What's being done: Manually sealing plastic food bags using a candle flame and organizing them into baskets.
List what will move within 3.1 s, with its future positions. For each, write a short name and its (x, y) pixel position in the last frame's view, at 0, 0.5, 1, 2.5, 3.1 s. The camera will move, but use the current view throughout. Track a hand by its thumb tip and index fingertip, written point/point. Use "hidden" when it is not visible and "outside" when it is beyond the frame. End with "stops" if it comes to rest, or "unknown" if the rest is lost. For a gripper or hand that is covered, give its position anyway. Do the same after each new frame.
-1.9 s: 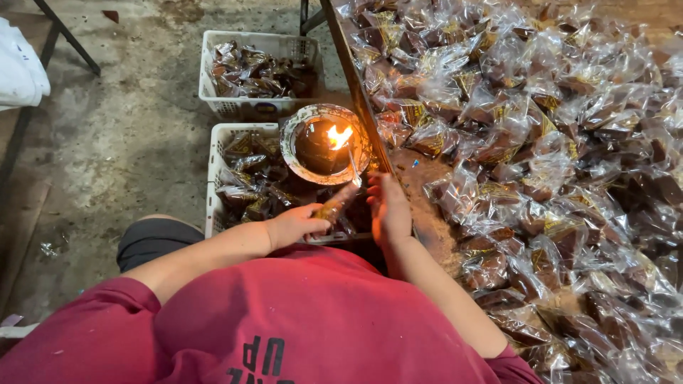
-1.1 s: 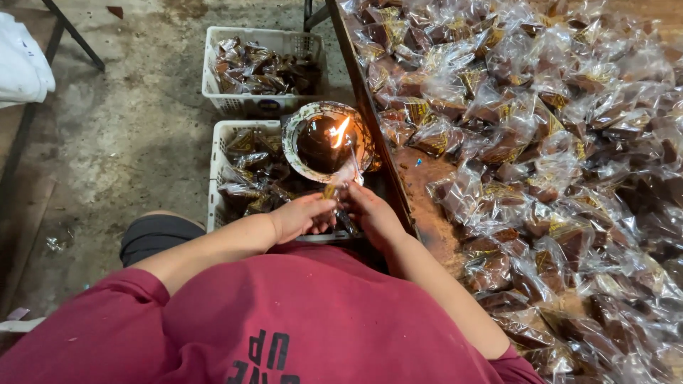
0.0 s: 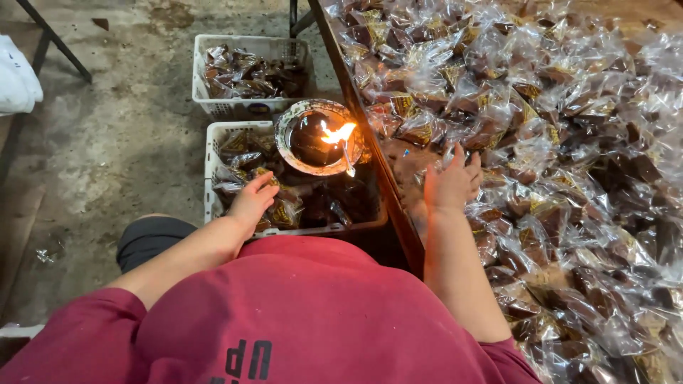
clear bag of brown food with yellow label: (446, 176) (415, 171) (322, 213) (321, 203) (329, 168)
left hand: (278, 188)/(269, 174) (300, 197)/(302, 183) (310, 195)/(323, 201) (330, 221)/(320, 201) (329, 180)/(330, 185)
right hand: (427, 164)/(451, 147) (430, 153)/(443, 139) (338, 208)/(338, 183) (344, 181)/(345, 184) (374, 160)/(370, 156)

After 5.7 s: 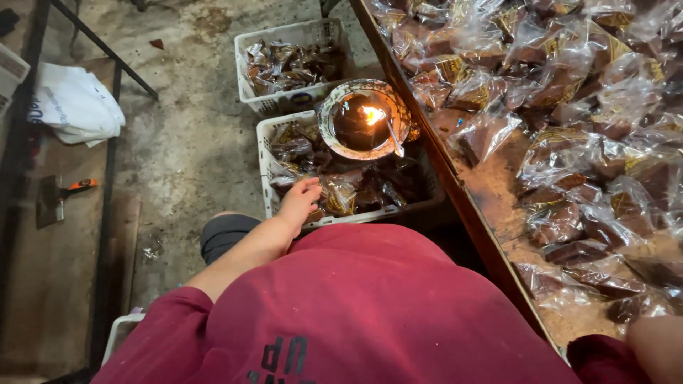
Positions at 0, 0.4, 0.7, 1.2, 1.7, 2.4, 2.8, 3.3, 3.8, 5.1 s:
clear bag of brown food with yellow label: (483, 138) (483, 138) (472, 148) (373, 183) (377, 181) (376, 168) (376, 150) (388, 161) (366, 185) hidden
clear bag of brown food with yellow label: (555, 157) (555, 157) (555, 157) (555, 157) (555, 157) (555, 157) (555, 157) (555, 157) (555, 157) (363, 182)
left hand: (320, 188)/(317, 181) (330, 185)/(328, 190) (325, 137)/(311, 164) (369, 178)/(376, 168) (368, 169)/(361, 169) (385, 189)/(373, 179) (374, 158)/(381, 168) (385, 164)/(391, 176) (364, 173)/(362, 164) (359, 183)/(357, 173)

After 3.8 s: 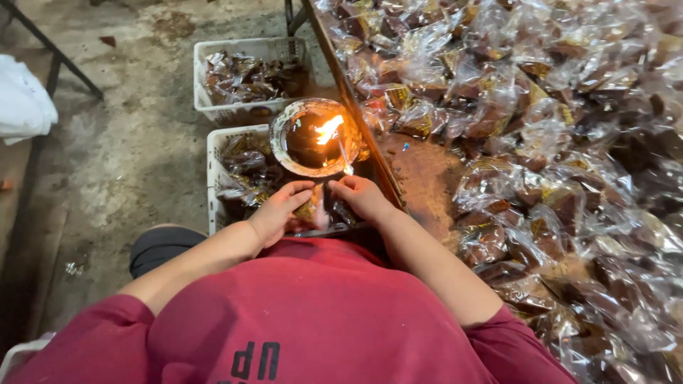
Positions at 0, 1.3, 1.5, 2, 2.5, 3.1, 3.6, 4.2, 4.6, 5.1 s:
clear bag of brown food with yellow label: (486, 187) (309, 204) (312, 209) (321, 208) (321, 209) (322, 175) (328, 178) (308, 220) (263, 199) (263, 199)
left hand: (310, 194)/(310, 186) (303, 205)/(303, 195) (309, 203)/(310, 197) (312, 198)/(307, 197) (332, 226)/(321, 205) (324, 183)/(327, 191) (327, 175)/(329, 188) (315, 210)/(316, 196) (260, 186)/(237, 178) (269, 227)/(227, 197)
right hand: (327, 184)/(332, 194) (337, 181)/(340, 177) (323, 201)/(332, 169) (327, 184)/(326, 176) (327, 186)/(332, 194) (382, 155)/(373, 155) (353, 166)/(348, 165) (335, 179)/(339, 191) (342, 172)/(343, 183) (394, 171)/(401, 164)

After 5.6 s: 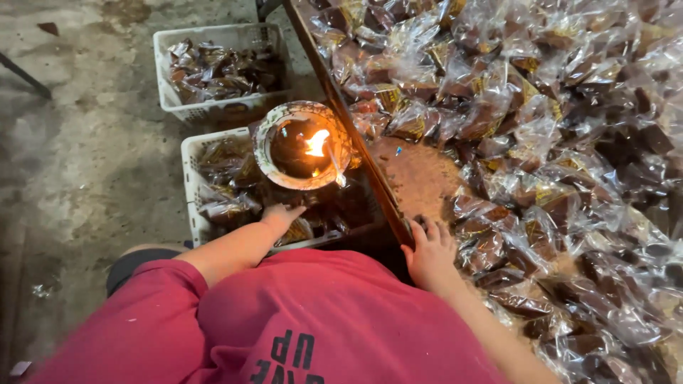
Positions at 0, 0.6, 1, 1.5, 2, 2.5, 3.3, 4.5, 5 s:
left hand: (308, 205)/(291, 204) (330, 221)/(320, 212) (252, 215)/(243, 205) (243, 234)/(222, 203) (279, 210)/(282, 193) (307, 224)/(310, 195) (188, 276)/(187, 264) (190, 262)/(183, 249) (298, 214)/(287, 197)
right hand: (402, 248)/(410, 221) (403, 247)/(410, 222) (403, 246)/(411, 221) (404, 243)/(414, 220) (403, 243)/(411, 221) (399, 239)/(409, 216) (489, 190)/(530, 174) (554, 182)/(575, 169) (331, 206)/(338, 187)

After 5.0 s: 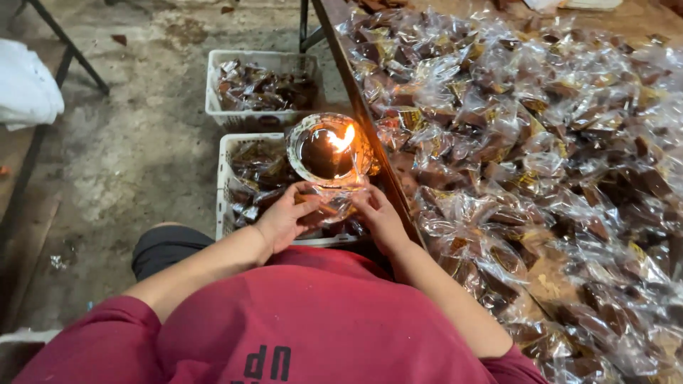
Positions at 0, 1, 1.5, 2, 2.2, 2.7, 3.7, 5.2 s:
clear bag of brown food with yellow label: (329, 204) (327, 212) (316, 206) (319, 206) (329, 209) (340, 210) (339, 214) (323, 223)
left hand: (321, 201)/(313, 187) (319, 198)/(304, 196) (327, 218)/(324, 201) (340, 231)/(339, 219) (346, 243)/(346, 239) (323, 211)/(320, 203) (344, 239)/(335, 219) (327, 209)/(326, 206)
right hand: (351, 198)/(359, 186) (337, 228)/(340, 191) (337, 220)/(338, 194) (330, 223)/(330, 198) (341, 204)/(341, 219) (375, 183)/(369, 187) (377, 182)/(375, 188) (364, 186)/(369, 182)

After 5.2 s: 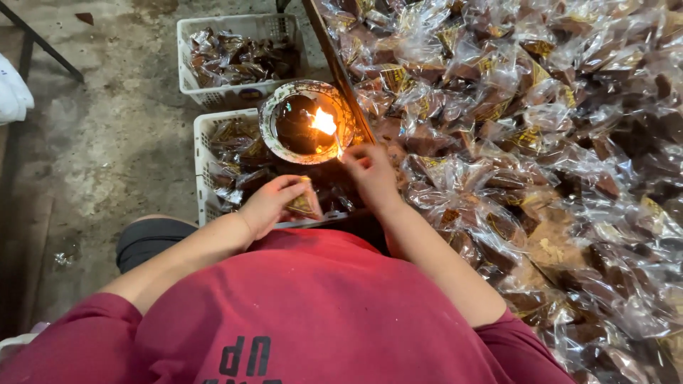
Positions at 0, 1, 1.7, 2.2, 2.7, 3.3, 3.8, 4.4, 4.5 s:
clear bag of brown food with yellow label: hidden (293, 184) (315, 192) (309, 195) (317, 199) (307, 160) (320, 171) (294, 207) (283, 202)
left hand: (305, 186)/(306, 182) (288, 184)/(289, 173) (297, 184)/(296, 189) (295, 183)/(293, 183) (325, 218)/(320, 197) (309, 173)/(318, 179) (321, 187)/(326, 191) (296, 190)/(299, 189) (281, 185)/(277, 184)
right hand: (342, 157)/(348, 152) (341, 161)/(334, 146) (334, 169)/(331, 151) (324, 191)/(330, 189) (330, 167)/(326, 187) (369, 141)/(366, 139) (334, 164)/(331, 162) (333, 168)/(341, 169) (362, 155)/(365, 151)

